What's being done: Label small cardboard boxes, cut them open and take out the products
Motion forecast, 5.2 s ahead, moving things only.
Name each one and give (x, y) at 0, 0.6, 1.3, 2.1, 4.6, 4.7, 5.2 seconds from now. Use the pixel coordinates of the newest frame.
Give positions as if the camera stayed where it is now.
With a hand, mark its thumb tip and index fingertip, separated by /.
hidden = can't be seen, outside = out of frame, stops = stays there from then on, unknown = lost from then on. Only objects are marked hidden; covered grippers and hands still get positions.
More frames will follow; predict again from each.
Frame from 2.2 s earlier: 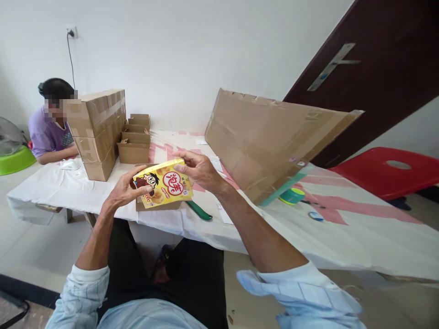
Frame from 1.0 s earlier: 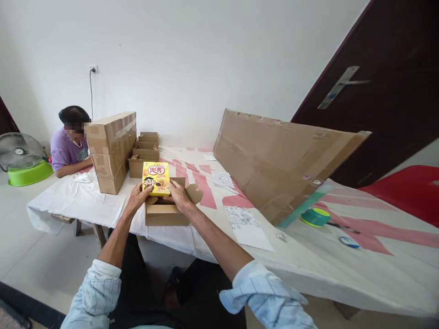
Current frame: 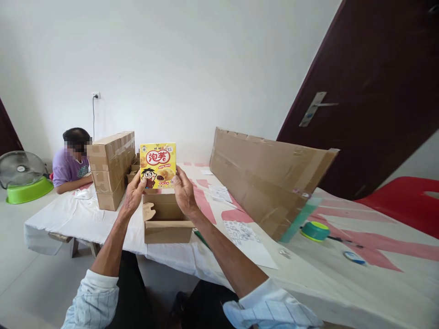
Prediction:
yellow snack box: (158, 166) (162, 184) (158, 190) (154, 192) (152, 183) stops
left hand: (147, 177)/(148, 170) (156, 194)/(153, 189) (155, 201)/(148, 195) (151, 201)/(146, 198) (152, 201)/(150, 198) (146, 212)/(147, 203) (157, 235)/(152, 216)
right hand: (173, 174)/(169, 163) (168, 191)/(167, 183) (180, 221)/(182, 226) (184, 228)/(182, 221) unknown

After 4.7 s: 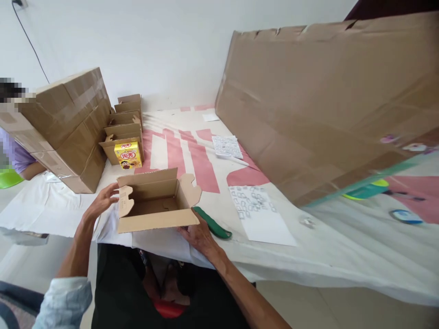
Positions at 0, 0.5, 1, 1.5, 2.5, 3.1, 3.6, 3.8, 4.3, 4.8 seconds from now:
small cardboard box with open flaps: hidden (154, 210) (148, 223) (155, 208) (142, 197) (129, 189) (113, 170) (112, 172) (116, 165) (118, 162)
left hand: (122, 200)/(123, 186) (133, 235)/(128, 205) (133, 225)/(128, 202) (111, 199)/(116, 214) (135, 214)/(129, 209) (123, 205)/(114, 201) (113, 192)/(110, 191) (123, 191)/(121, 194) (127, 179)/(125, 185) (127, 175)/(125, 181)

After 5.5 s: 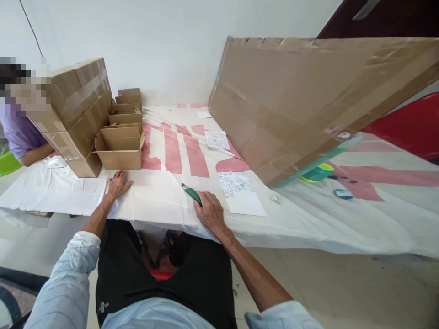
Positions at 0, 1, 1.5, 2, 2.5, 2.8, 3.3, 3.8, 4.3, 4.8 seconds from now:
green utility knife: (193, 195) (192, 211) (197, 204) (196, 204) (193, 203) (194, 199) (196, 195) (197, 191) (193, 197) (191, 197)
left hand: (130, 182)/(127, 173) (92, 210)/(85, 204) (107, 205)/(105, 198) (133, 214)/(132, 203) (128, 214)/(128, 207) (128, 212)/(128, 204) (130, 213)/(135, 203) (147, 211)/(149, 203) (139, 218)/(141, 212) (55, 190)/(42, 187)
right hand: (196, 200)/(193, 194) (195, 202)/(193, 195) (196, 200)/(193, 192) (197, 200)/(194, 193) (193, 198)/(194, 195) (193, 197)/(193, 194) (192, 194)/(192, 192) (192, 192)/(193, 190) (193, 198)/(193, 195) (193, 198)/(193, 196)

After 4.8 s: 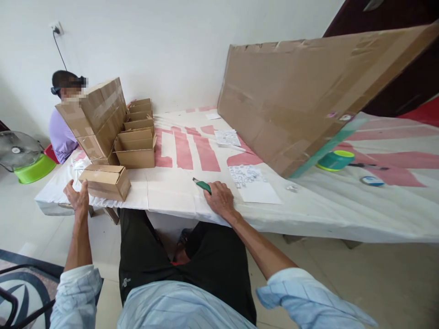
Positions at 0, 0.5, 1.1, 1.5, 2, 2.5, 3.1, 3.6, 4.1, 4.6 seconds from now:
small taped cardboard box: (105, 182) (119, 183) (140, 184) (149, 190) (148, 192) (148, 190) (154, 190) (157, 190) (155, 185) (154, 183)
green utility knife: (203, 186) (204, 187) (204, 187) (205, 187) (209, 192) (210, 189) (211, 186) stops
small white label sticker: hidden hidden hidden hidden (140, 192) (150, 189) (160, 187) (162, 178) (166, 166) (194, 177)
left hand: (86, 182)/(75, 180) (108, 179)/(101, 177) (133, 196)/(127, 178) (144, 207)/(137, 180) (153, 208)/(137, 180) (170, 207)/(150, 175) (174, 208)/(156, 173) (174, 206)/(159, 172) (157, 203)/(145, 172) (140, 201)/(132, 176)
right hand: (206, 190)/(206, 188) (207, 191)/(207, 189) (207, 191)/(206, 189) (208, 192)/(207, 189) (208, 190)/(207, 186) (155, 189)/(152, 190) (160, 186)/(158, 188) (161, 178)/(165, 186) (163, 165)/(172, 172) (192, 177)/(195, 185)

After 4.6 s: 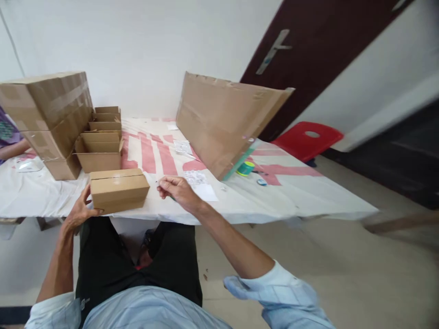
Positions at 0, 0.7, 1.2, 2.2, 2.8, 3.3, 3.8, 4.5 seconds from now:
small taped cardboard box: (119, 190) (115, 189) (116, 189) (117, 189) (117, 190) (119, 194) (123, 200) (127, 202)
small white label sticker: (157, 183) (212, 187) (201, 182) hidden hidden hidden hidden hidden
left hand: (104, 209)/(96, 182) (110, 206)/(101, 186) (112, 204)/(102, 187) (113, 205)/(102, 186) (109, 205)/(100, 183) (104, 208)/(92, 180) (101, 205)/(93, 191) (105, 207)/(99, 196)
right hand: (156, 184)/(158, 191) (210, 189)/(210, 193) (201, 184)/(198, 187) (199, 186)/(197, 190) (203, 191)/(197, 188) (178, 196)/(177, 193) (174, 200)/(175, 198) (174, 198)/(174, 198)

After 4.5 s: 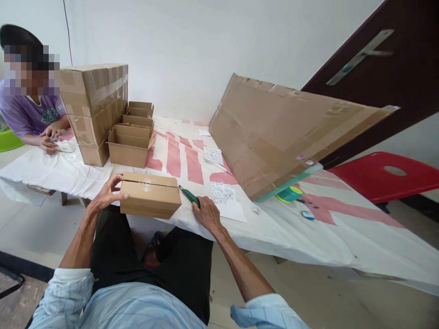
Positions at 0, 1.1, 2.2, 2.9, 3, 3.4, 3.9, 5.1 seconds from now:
small taped cardboard box: (150, 196) (152, 200) (154, 197) (154, 197) (156, 197) (156, 199) stops
green utility knife: (191, 196) (167, 182) hidden (204, 185) (196, 186) (166, 184) hidden (191, 200)
left hand: (128, 195)/(123, 183) (133, 197)/(130, 186) (133, 194)/(128, 185) (134, 194)/(129, 185) (134, 194)/(129, 185) (135, 196)/(130, 187) (136, 196)/(132, 186) (137, 201)/(137, 186)
right hand: (195, 203)/(195, 203) (167, 182)/(168, 186) unknown

